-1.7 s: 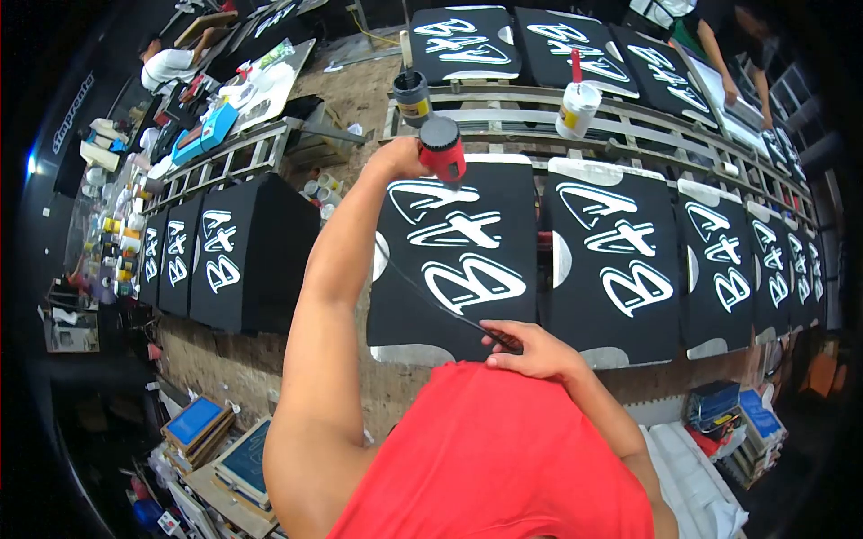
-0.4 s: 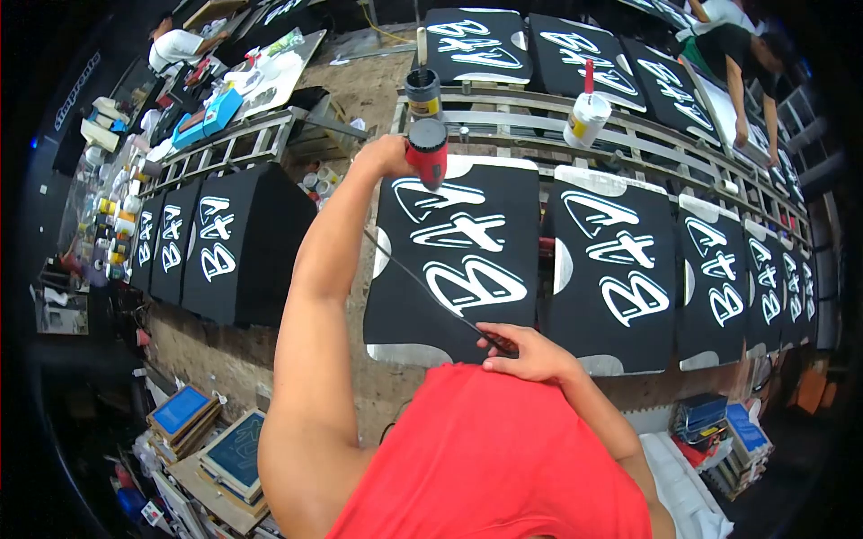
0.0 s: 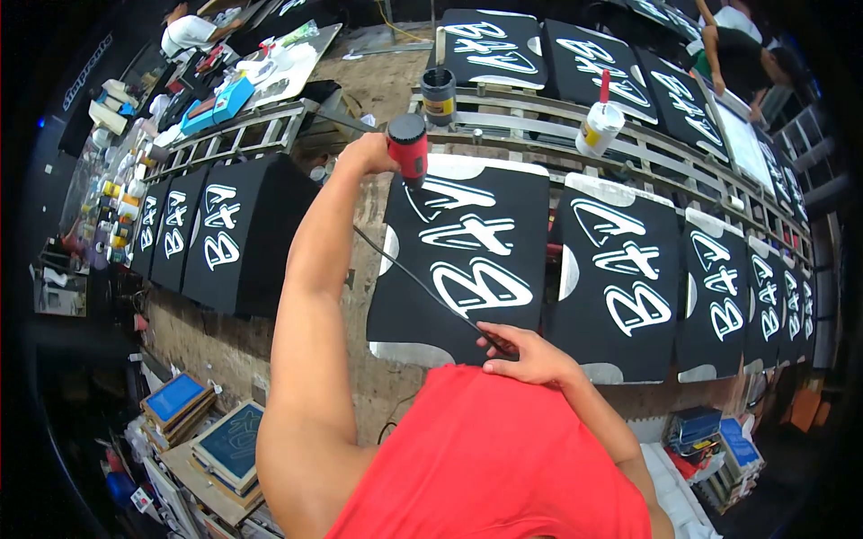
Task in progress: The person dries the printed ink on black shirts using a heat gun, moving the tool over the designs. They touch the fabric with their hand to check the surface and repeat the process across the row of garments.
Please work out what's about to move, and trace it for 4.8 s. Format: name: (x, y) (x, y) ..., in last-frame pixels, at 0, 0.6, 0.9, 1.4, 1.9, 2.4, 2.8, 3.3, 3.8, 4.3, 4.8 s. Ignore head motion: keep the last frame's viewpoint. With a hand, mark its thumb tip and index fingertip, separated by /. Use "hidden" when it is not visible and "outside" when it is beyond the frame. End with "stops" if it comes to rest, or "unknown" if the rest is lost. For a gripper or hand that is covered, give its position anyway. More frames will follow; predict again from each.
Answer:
red and black heat gun: (407, 147) (398, 168) (407, 178) (428, 164) (474, 162) (495, 157) (442, 155) (410, 163) (456, 158) (503, 169) (452, 146)
left hand: (397, 167)/(392, 149) (389, 189)/(379, 174) (398, 200)/(388, 187) (420, 187)/(412, 167) (463, 182)/(455, 165) (478, 175)/(473, 158) (431, 177)/(424, 158) (400, 184)/(392, 170) (446, 181)/(438, 162) (485, 182)/(479, 164) (437, 164)/(430, 145)
right hand: (487, 366)/(479, 321) (486, 371)/(477, 327) (488, 374)/(478, 332) (493, 372)/(483, 331) (498, 371)/(491, 330) (501, 370)/(494, 330) (493, 371)/(485, 329) (489, 372)/(480, 331) (495, 374)/(487, 332) (500, 375)/(493, 333) (494, 371)/(487, 327)

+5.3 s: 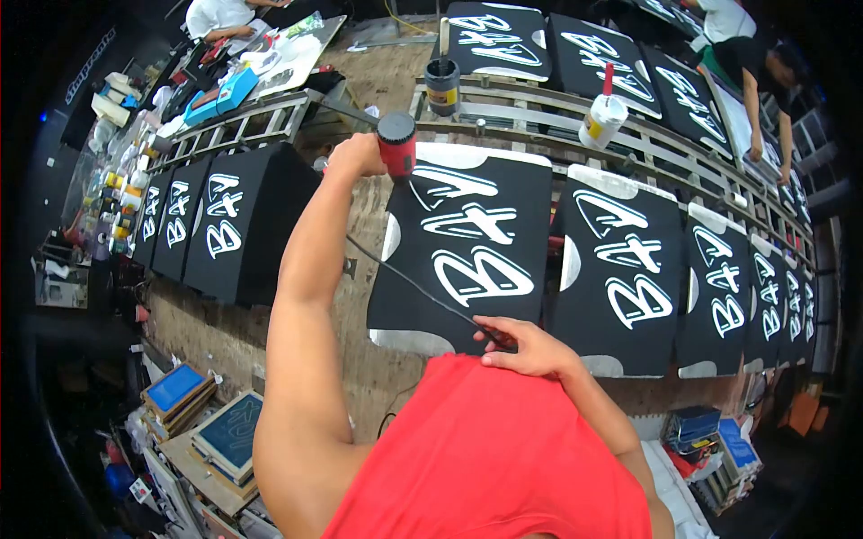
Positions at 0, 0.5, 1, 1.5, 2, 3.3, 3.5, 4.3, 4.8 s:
red and black heat gun: (396, 146) (416, 184) (451, 176) (486, 171) (526, 170) (412, 185) (411, 195) (487, 172) (526, 183)
left hand: (388, 165)/(376, 147) (390, 199)/(386, 186) (430, 193)/(424, 179) (463, 185)/(458, 170) (505, 183)/(500, 167) (393, 203)/(386, 186) (389, 213)/(384, 197) (463, 192)/(460, 175) (502, 197)/(499, 180)
right hand: (485, 359)/(475, 315) (488, 376)/(479, 333) (498, 384)/(491, 340) (512, 386)/(506, 343) (520, 387)/(516, 344) (490, 385)/(481, 343) (488, 388)/(478, 345) (509, 390)/(503, 347) (521, 388)/(516, 346)

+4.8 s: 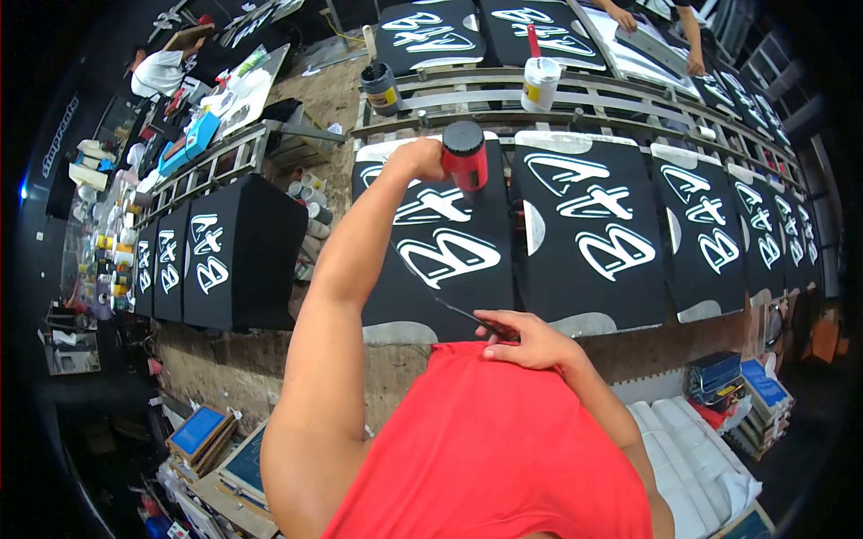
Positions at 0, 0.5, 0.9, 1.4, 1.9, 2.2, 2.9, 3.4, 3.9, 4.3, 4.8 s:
red and black heat gun: (464, 156) (407, 165) (371, 182) (387, 189) (437, 177) (463, 175) (523, 212) (479, 185) (477, 188) (468, 187) (432, 173)
left hand: (443, 174)/(439, 160) (388, 180)/(382, 168) (354, 202)/(347, 189) (373, 212)/(367, 197) (418, 197)/(414, 184) (441, 192)/(435, 181) (523, 279)/(507, 223) (381, 239)/(369, 213) (392, 258)/(359, 214) (391, 261)/(359, 216) unknown
right hand: (487, 352)/(476, 311) (472, 352)/(459, 312) (459, 356)/(444, 316) (460, 360)/(446, 322) (474, 360)/(461, 320) (480, 360)/(467, 318) (495, 250)/(505, 228) (484, 206)/(493, 187) (482, 205)/(492, 185) (478, 207)/(483, 188) (438, 189)/(445, 173)

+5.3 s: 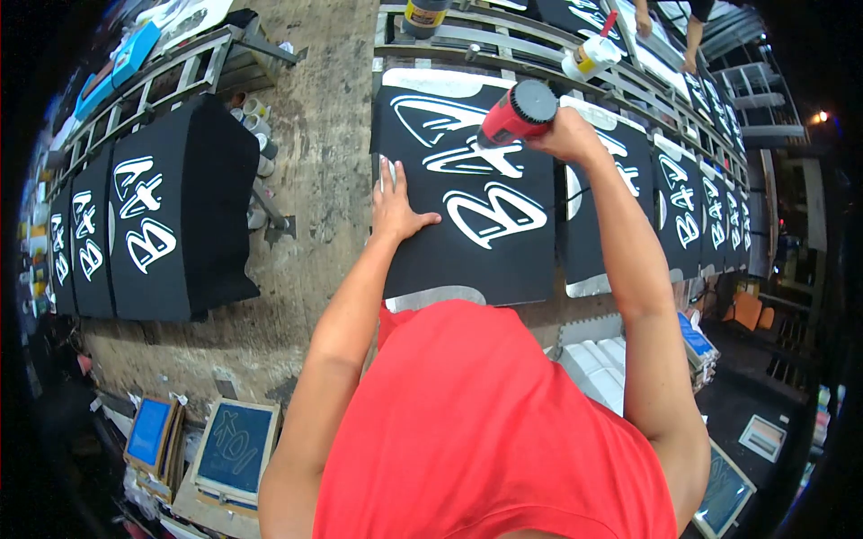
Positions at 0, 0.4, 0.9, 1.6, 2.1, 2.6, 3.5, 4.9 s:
red and black heat gun: (519, 116) (556, 126) (546, 115) (491, 123) (472, 136) (538, 150) (564, 145) (536, 136)
left hand: (437, 216)/(394, 157) (436, 216)/(395, 157) (436, 216)/(394, 158) (436, 216)/(393, 156) (435, 213)/(396, 157) (445, 190)/(441, 154) (466, 193)/(469, 159) (443, 183)/(444, 157)
right hand: (529, 139)/(534, 122) (562, 148)/(568, 132) (553, 137)/(559, 120) (504, 143)/(506, 128) (492, 160)/(496, 140) (549, 173)/(556, 160) (571, 168)/(579, 156) (548, 162)/(555, 149)

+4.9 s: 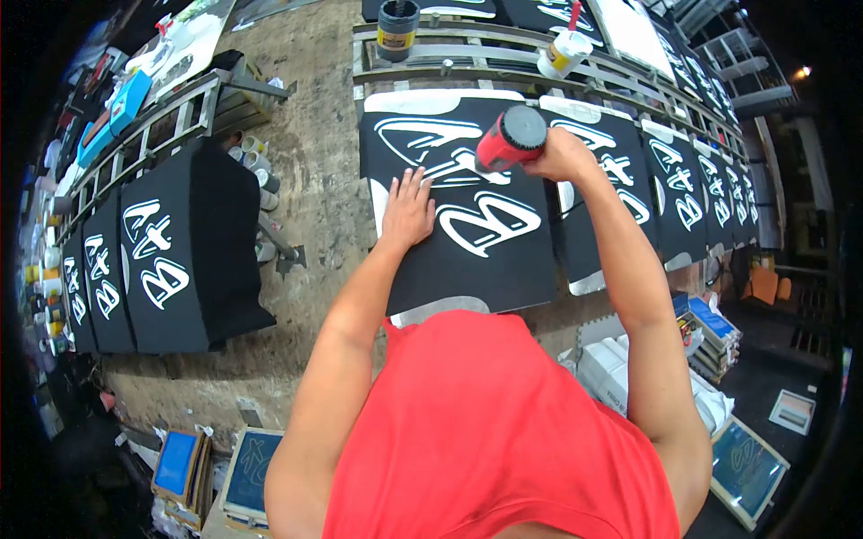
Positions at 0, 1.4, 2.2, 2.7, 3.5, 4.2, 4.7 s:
red and black heat gun: (511, 140) (557, 179) (515, 188) (460, 186) (504, 175) (580, 191) (565, 198)
left hand: (432, 198)/(430, 174) (445, 212)/(442, 187) (426, 231)/(419, 207) (417, 232)/(409, 209) stops
right hand: (526, 163)/(533, 149) (570, 202)/(575, 188) (533, 210)/(536, 193) (484, 208)/(487, 186) (524, 199)/(530, 180) (590, 212)/(596, 197) (577, 221)/(582, 205)

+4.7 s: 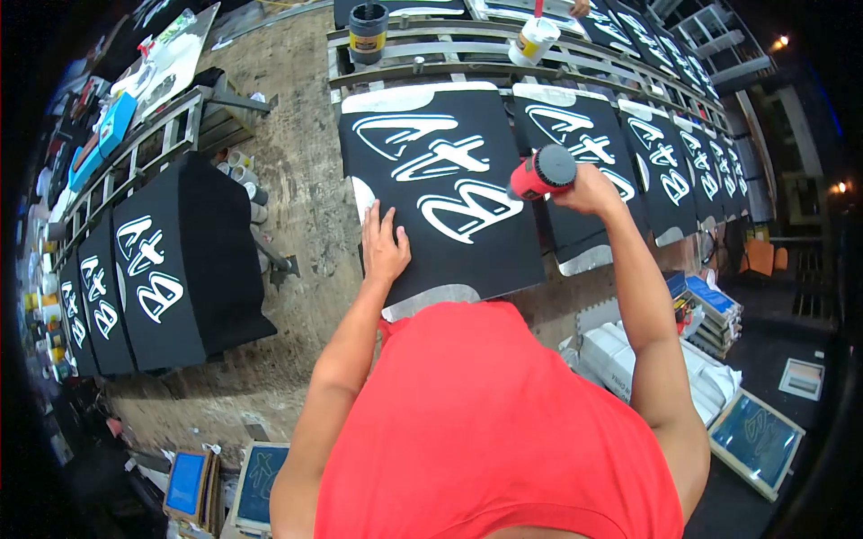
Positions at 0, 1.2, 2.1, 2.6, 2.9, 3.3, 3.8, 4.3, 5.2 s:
red and black heat gun: (542, 175) (502, 186) (467, 195) (504, 205) (522, 191) (554, 187) (565, 183) (542, 165) (479, 168)
right hand: (557, 196)/(560, 181) (522, 205)/(524, 187) (488, 211)/(494, 193) (529, 222)/(530, 203) (543, 210)/(541, 191) (574, 202)/(572, 187) (581, 196)/(581, 183) (560, 187)/(559, 169) (503, 183)/(499, 163)

